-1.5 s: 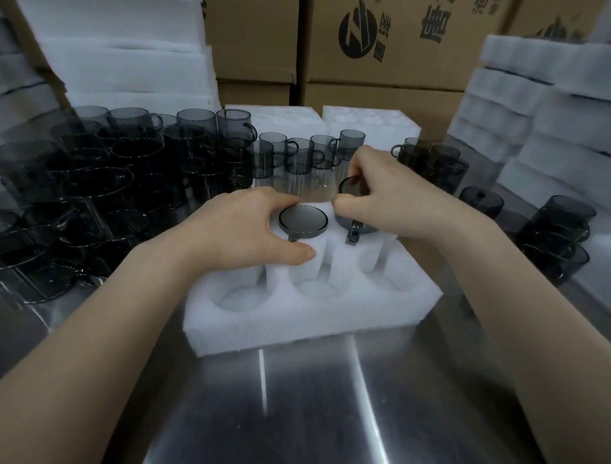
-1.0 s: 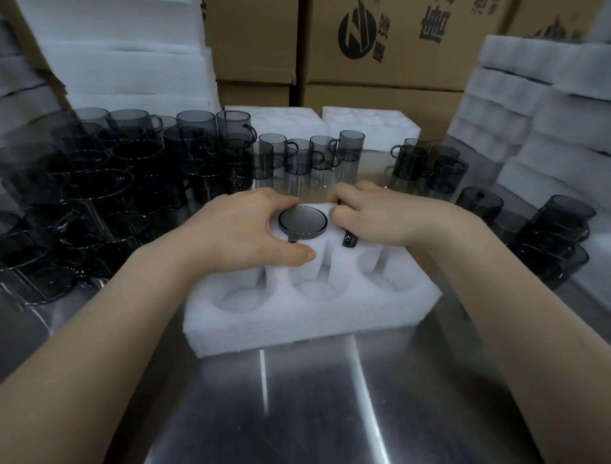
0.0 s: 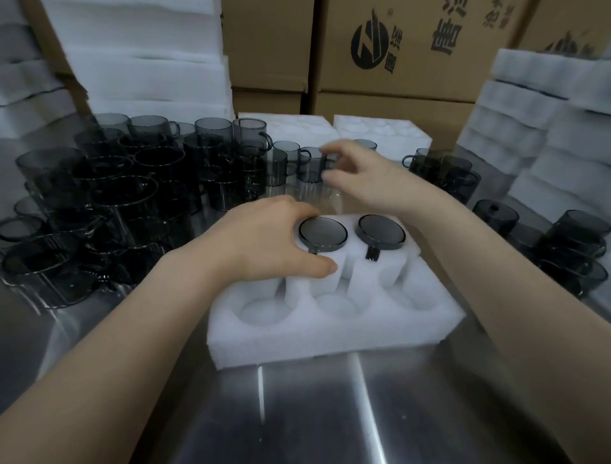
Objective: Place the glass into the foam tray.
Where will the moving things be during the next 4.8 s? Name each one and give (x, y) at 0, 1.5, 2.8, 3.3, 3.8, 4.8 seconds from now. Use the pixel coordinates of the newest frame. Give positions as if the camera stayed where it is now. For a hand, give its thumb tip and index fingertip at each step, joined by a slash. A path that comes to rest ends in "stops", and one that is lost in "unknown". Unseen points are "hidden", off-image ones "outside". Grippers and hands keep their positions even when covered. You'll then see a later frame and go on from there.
smoked glass mug: (250, 135) (288, 161) (298, 169) (306, 176) (301, 164) (312, 153)
left hand: (339, 265)/(323, 233) (301, 189)/(292, 158) (300, 205)/(299, 161) (323, 209)/(308, 170) (323, 191)/(299, 150) (324, 169)/(311, 148)
right hand: (322, 171)/(317, 148) (298, 145)/(314, 179) (317, 163)/(295, 157) (290, 178)/(306, 172) (323, 149)/(304, 158) (333, 139)/(339, 147)

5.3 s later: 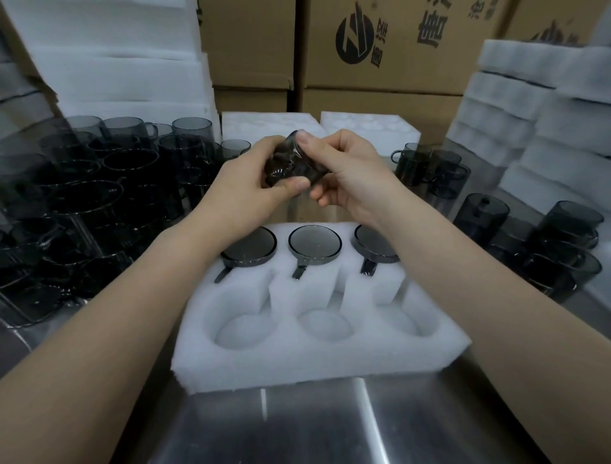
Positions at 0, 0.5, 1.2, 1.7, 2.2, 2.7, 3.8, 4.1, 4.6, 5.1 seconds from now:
smoked glass mug: (295, 161) (288, 161) (272, 162) (270, 164) (272, 166) (281, 160) (304, 159) (302, 156) (313, 146) (315, 155)
left hand: (301, 179)/(296, 142) (310, 190)/(285, 120) (302, 182)/(280, 140) (299, 183)/(273, 139) (302, 185)/(277, 146) (303, 181)/(283, 125) (321, 196)/(309, 113) (334, 189)/(309, 135) (324, 188)/(316, 111) (323, 181)/(322, 105)
right hand: (295, 133)/(315, 150) (281, 156)/(287, 134) (275, 155)/(297, 179) (299, 170)/(287, 180) (289, 148)/(310, 182) (290, 136)/(297, 146) (313, 122)/(272, 160) (313, 123)/(288, 149) (315, 113)/(271, 145) (321, 116)/(291, 135)

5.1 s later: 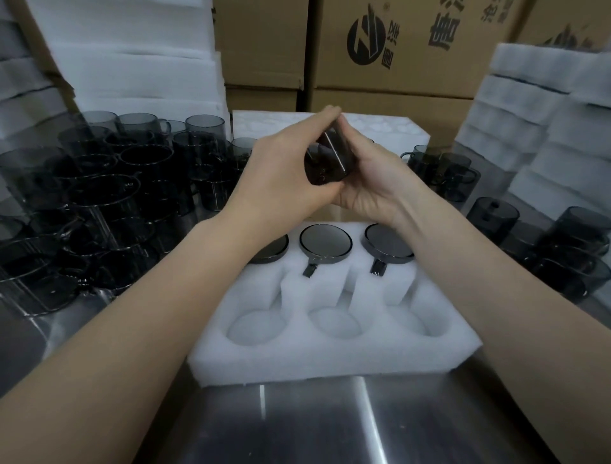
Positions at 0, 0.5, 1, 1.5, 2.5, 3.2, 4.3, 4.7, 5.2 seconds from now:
white foam tray: (332, 308) (332, 308) (332, 308) (332, 308) (332, 308) (332, 308) (332, 308) (332, 304) (329, 274)
smoked glass mug: (327, 155) (325, 155) (321, 153) (321, 150) (322, 140) (327, 155) (309, 145) (284, 182) (268, 260)
left hand: (335, 181)/(337, 105) (328, 190)/(335, 123) (342, 170)/(334, 117) (330, 180)/(325, 105) (340, 166)/(327, 100) (311, 125)/(336, 112) (284, 165)/(285, 141) (261, 226)/(274, 230) (267, 215)/(276, 202)
right hand: (335, 116)/(304, 134) (330, 122)/(305, 135) (336, 116)/(311, 140) (331, 116)/(300, 132) (328, 125)/(287, 137) (327, 120)/(297, 156) (307, 122)/(308, 123) (301, 188)/(284, 154) (250, 254)/(255, 222)

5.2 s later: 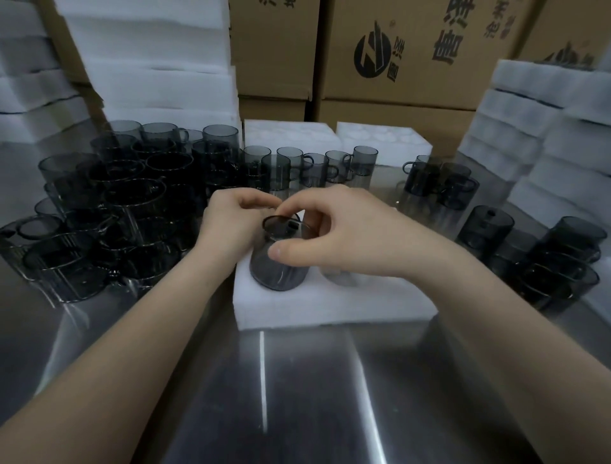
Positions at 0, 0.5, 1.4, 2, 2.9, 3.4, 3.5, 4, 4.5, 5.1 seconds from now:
white foam tray: (332, 273) (331, 275) (338, 269) (336, 279) (330, 295) (329, 300) stops
smoked glass mug: (281, 254) (281, 256) (272, 271) (259, 301) stops
smoked glass mug: (313, 169) (313, 169) (313, 169) (313, 169) (329, 174) (315, 177) (322, 176) (321, 184) (309, 160) (329, 183)
left hand: (277, 218)/(285, 207) (272, 219)/(285, 210) (270, 217)/(285, 203) (261, 230)/(287, 211) (243, 242)/(277, 231) (306, 221)/(286, 145) (342, 218)/(321, 135) (332, 211)/(331, 146) (325, 187)/(315, 140) (347, 210)/(329, 161)
right hand: (263, 251)/(267, 224) (267, 260)/(307, 248) (241, 321)/(268, 224) (320, 158)/(316, 145) (330, 152)/(340, 153) (315, 160)/(325, 160) (322, 161)/(327, 154) (318, 162)/(334, 166) (333, 166)/(319, 141) (348, 141)/(344, 168)

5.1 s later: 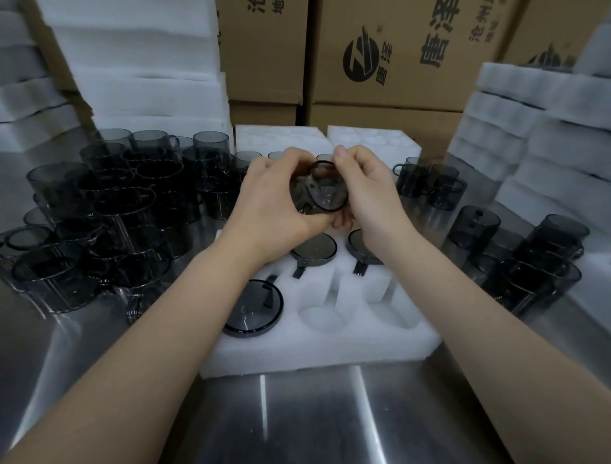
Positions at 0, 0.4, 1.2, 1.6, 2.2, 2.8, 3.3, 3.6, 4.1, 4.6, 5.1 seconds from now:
smoked glass mug: (318, 188) (300, 161) (306, 178) (311, 191) (289, 167) (286, 168) (298, 180) (307, 171) (319, 174) (332, 174) (321, 170)
left hand: (336, 214)/(318, 166) (316, 191)/(287, 149) (325, 208)/(317, 155) (327, 224)/(324, 168) (315, 191)/(290, 142) (297, 168)/(275, 138) (313, 190)/(296, 142) (306, 175)/(303, 148) (332, 204)/(323, 146) (332, 210)/(327, 151) (335, 200)/(317, 139)
right hand: (336, 146)/(333, 172) (326, 153)/(304, 151) (327, 168)/(309, 153) (308, 170)/(320, 170) (311, 162)/(312, 197) (323, 166)/(305, 173) (336, 147)/(334, 192) (331, 155)/(323, 156) (326, 159)/(315, 147) (343, 152)/(321, 151) (338, 147)/(300, 160)

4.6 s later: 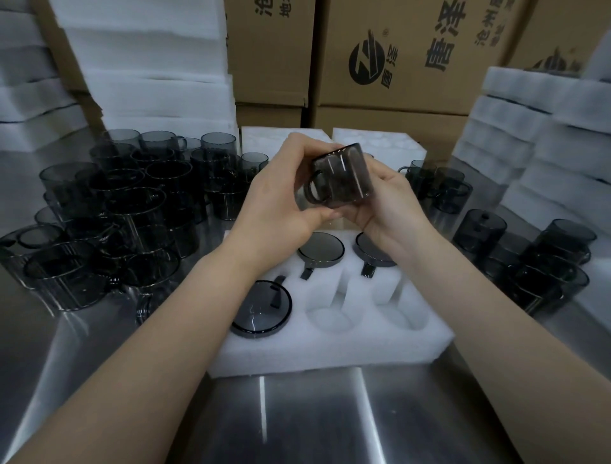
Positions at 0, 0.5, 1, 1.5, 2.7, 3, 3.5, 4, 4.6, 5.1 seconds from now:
white foam tray: (327, 304) (327, 304) (327, 304) (327, 304) (327, 304) (327, 304) (327, 304) (324, 299) (322, 287) (323, 287)
smoked glass mug: (340, 176) (329, 172) (326, 175) (335, 173) (336, 201) (309, 168) (326, 186) (335, 213) (331, 258) (330, 270)
left hand: (341, 212)/(337, 153) (343, 202)/(326, 141) (343, 205)/(339, 139) (341, 210)/(330, 147) (347, 232)/(356, 153) (335, 177)/(307, 138) (340, 209)/(321, 185) (326, 284)/(309, 248) (304, 248)/(316, 217) (312, 238)/(316, 217)
right hand: (351, 154)/(328, 153) (346, 150)/(308, 162) (336, 150)/(316, 148) (355, 145)/(320, 142) (340, 167)/(328, 153) (335, 156)/(319, 135) (330, 202)/(327, 165) (345, 206)/(331, 184) (319, 262)/(311, 237) (313, 286)/(313, 263)

